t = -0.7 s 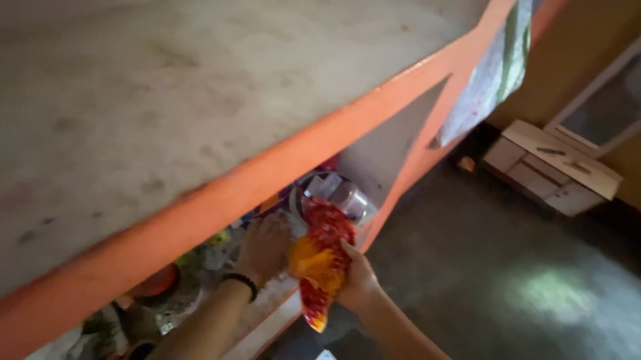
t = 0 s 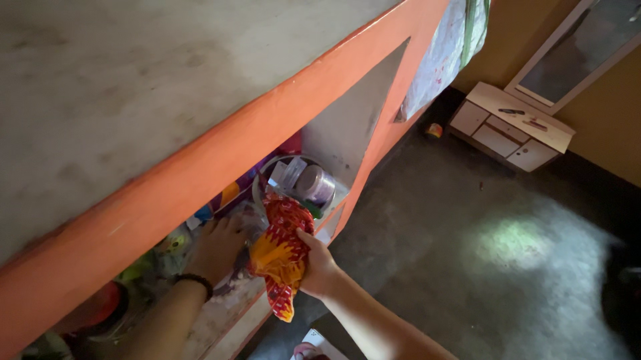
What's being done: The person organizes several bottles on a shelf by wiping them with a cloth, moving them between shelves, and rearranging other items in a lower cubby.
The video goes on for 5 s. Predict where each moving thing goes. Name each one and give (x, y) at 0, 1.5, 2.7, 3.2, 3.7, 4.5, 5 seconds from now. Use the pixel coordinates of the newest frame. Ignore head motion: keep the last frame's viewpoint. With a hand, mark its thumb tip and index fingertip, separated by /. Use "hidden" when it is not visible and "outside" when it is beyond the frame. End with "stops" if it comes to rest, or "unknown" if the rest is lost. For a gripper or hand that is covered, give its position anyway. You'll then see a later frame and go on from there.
red and yellow patterned cloth: (281, 255) (468, 175) outside outside hidden outside hidden
left hand: (234, 249)/(244, 231) (453, 254)/(446, 236) unknown
right hand: (297, 229)/(273, 233) (484, 220)/(459, 190) unknown

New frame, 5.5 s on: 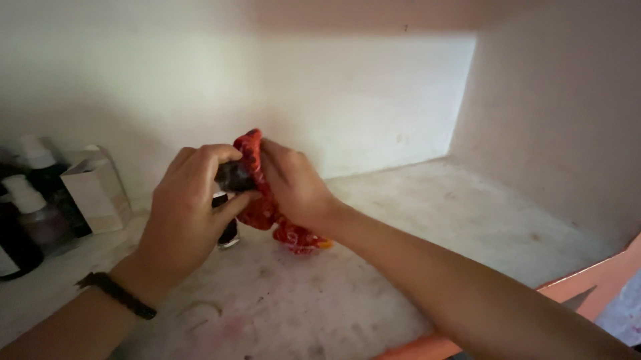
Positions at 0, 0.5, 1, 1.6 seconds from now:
red and yellow patterned cloth: (263, 195) (243, 162) (240, 150) (270, 209)
small dark bottle with pale pink cap: (234, 177) (230, 175) (202, 165) (244, 174)
left hand: (250, 195)/(234, 159) (228, 161)/(218, 173) (230, 169)/(211, 155) (243, 191)/(236, 172)
right hand: (264, 158)/(247, 158) (254, 156)/(250, 152) (264, 149)/(252, 131) (271, 157)/(249, 169)

